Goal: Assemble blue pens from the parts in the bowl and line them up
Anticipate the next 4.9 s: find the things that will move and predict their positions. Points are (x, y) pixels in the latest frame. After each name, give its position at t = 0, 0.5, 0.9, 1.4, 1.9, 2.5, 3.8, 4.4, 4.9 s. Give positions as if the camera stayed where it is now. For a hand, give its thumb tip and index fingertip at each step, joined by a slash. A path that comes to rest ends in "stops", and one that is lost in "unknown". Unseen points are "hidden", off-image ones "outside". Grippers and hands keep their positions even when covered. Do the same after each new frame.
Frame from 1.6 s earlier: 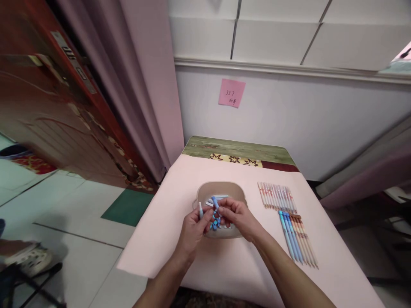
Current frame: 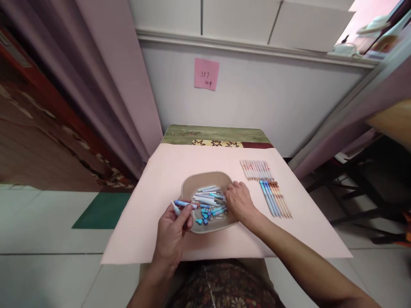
pale blue pen tip section: (175, 208) (172, 226) (177, 226) (188, 228) (190, 235) (170, 228) (165, 230) (186, 226) (189, 227)
blue pen barrel: (184, 204) (184, 222) (191, 221) (201, 223) (207, 231) (190, 220) (186, 219) (203, 218) (207, 217)
left hand: (194, 205)/(190, 203) (193, 222)/(188, 218) (200, 223)/(195, 217) (209, 224)/(204, 220) (214, 231)/(211, 229) (195, 220)/(194, 215) (188, 218)/(187, 216) (208, 219)/(206, 216) (210, 220)/(209, 217)
right hand: (229, 197)/(229, 200) (221, 199)/(222, 199) (222, 198)/(220, 197) (221, 220)/(220, 220) (219, 228)/(219, 225) (231, 198)/(227, 197) (196, 215)/(197, 214) (212, 196)/(209, 193) (210, 208)/(206, 207)

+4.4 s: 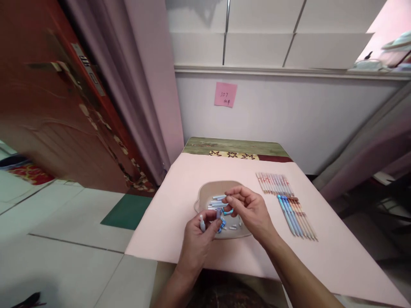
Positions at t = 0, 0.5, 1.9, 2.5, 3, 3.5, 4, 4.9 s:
pale blue pen tip section: (202, 224) (206, 226) (182, 224) (188, 226) (185, 228) (185, 231) (192, 232) (196, 224)
blue pen barrel: (219, 219) (222, 218) (199, 214) (204, 214) (202, 216) (202, 219) (208, 216) (215, 216)
left hand: (224, 220)/(221, 218) (225, 221)/(224, 219) (203, 215)/(200, 212) (208, 217)/(206, 215) (206, 219)/(203, 215) (205, 221)/(203, 218) (211, 223)/(210, 219) (219, 216)/(216, 214)
right hand: (228, 198)/(226, 196) (226, 209)/(222, 208) (229, 215)/(225, 216) (226, 208)/(224, 210) (219, 212)/(217, 214) (212, 219)/(213, 222) (216, 206)/(212, 207) (214, 227)/(218, 217)

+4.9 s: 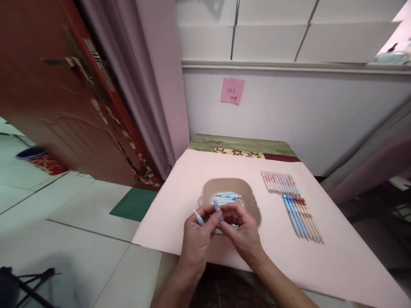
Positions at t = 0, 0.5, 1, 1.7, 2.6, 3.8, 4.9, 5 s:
pale blue pen tip section: (199, 218) (209, 209) (215, 212) (214, 222) (218, 219) (219, 236) (223, 232) (224, 227)
blue pen barrel: (218, 212) (232, 206) (233, 209) (230, 214) (225, 208) (228, 208) (231, 210) (231, 208)
left hand: (223, 211)/(219, 210) (213, 211)/(219, 210) (209, 219)/(217, 208) (216, 224)/(222, 220) (220, 218)/(223, 220) (223, 220)/(224, 220) (230, 225)/(227, 221) (230, 220)/(226, 217)
right hand: (217, 223)/(221, 213) (236, 207)/(234, 204) (236, 210)/(234, 207) (234, 212)/(232, 212) (229, 208)/(230, 211) (224, 218)/(219, 214) (226, 220)/(223, 225) (226, 217)/(222, 220)

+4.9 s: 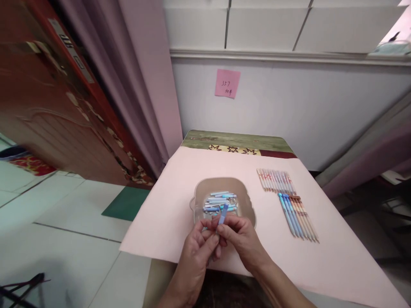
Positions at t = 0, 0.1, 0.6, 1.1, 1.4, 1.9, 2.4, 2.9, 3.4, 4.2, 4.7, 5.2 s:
beige plastic bowl: (223, 206) (223, 206) (222, 207) (228, 195) (224, 191) stops
pale blue pen tip section: (215, 240) (217, 231) (195, 195) (190, 152) (181, 154) (193, 161) (186, 172) (190, 173) (195, 174) (203, 169) (199, 166) (195, 169)
blue pen barrel: (223, 216) (224, 211) (188, 178) (199, 168) (195, 171) (206, 177) (205, 178) (209, 180) (213, 181) (222, 178) (220, 175) (218, 178)
left hand: (222, 233)/(219, 227) (221, 227)/(218, 223) (189, 194)/(190, 191) (189, 182)/(195, 177) (186, 177)/(187, 176) (198, 182)/(199, 180) (200, 190)/(197, 185) (198, 193)/(197, 185) (203, 193)/(202, 186) (210, 189)/(209, 183) stops
right hand: (217, 228)/(214, 232) (217, 224)/(213, 227) (250, 205)/(248, 196) (254, 197)/(253, 186) (252, 189)/(253, 183) (227, 201)/(224, 203) (219, 205)/(216, 208) (220, 204)/(216, 203) (226, 208)/(223, 208) (235, 189)/(234, 186) (234, 187)/(233, 184) (231, 190)/(229, 186)

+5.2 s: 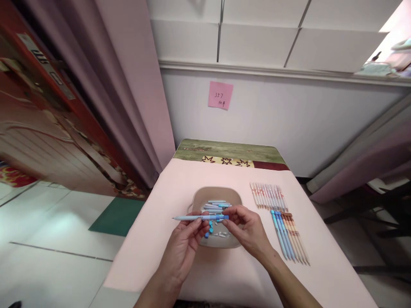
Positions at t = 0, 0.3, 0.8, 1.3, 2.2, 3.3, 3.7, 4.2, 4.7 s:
beige plastic bowl: (218, 216) (218, 216) (218, 216) (218, 216) (218, 216) (214, 223) (195, 216) (173, 224) (167, 231)
pale blue pen tip section: (185, 218) (188, 209) (193, 239) (219, 239) (274, 230) (276, 254) stops
blue pen barrel: (210, 217) (211, 206) (210, 202) (225, 198) (270, 215) (273, 228) stops
blue decorative pen topper: (225, 217) (224, 203) (218, 184) (227, 182) (268, 208) (270, 215) stops
left hand: (202, 220)/(200, 214) (205, 210)/(204, 205) (211, 217)/(204, 207) (220, 225)/(221, 210) (180, 219)/(177, 211) (201, 241)/(196, 233) (193, 246)/(186, 236) unknown
right hand: (225, 221)/(223, 216) (222, 206)/(223, 203) (223, 207)/(220, 214) (218, 221)/(224, 222) (277, 236)/(276, 236) (249, 224)/(250, 223) (220, 219)/(221, 213) (201, 221)/(203, 213) (196, 212)/(194, 214)

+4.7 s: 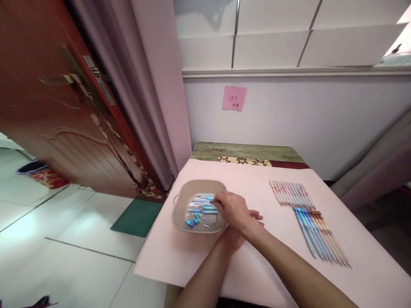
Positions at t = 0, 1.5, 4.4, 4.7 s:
blue pen barrel: hidden (233, 198) (253, 212) (253, 224)
right hand: (219, 202)/(216, 205) (234, 204)/(235, 204) (213, 220)/(209, 220) (217, 198)/(214, 198)

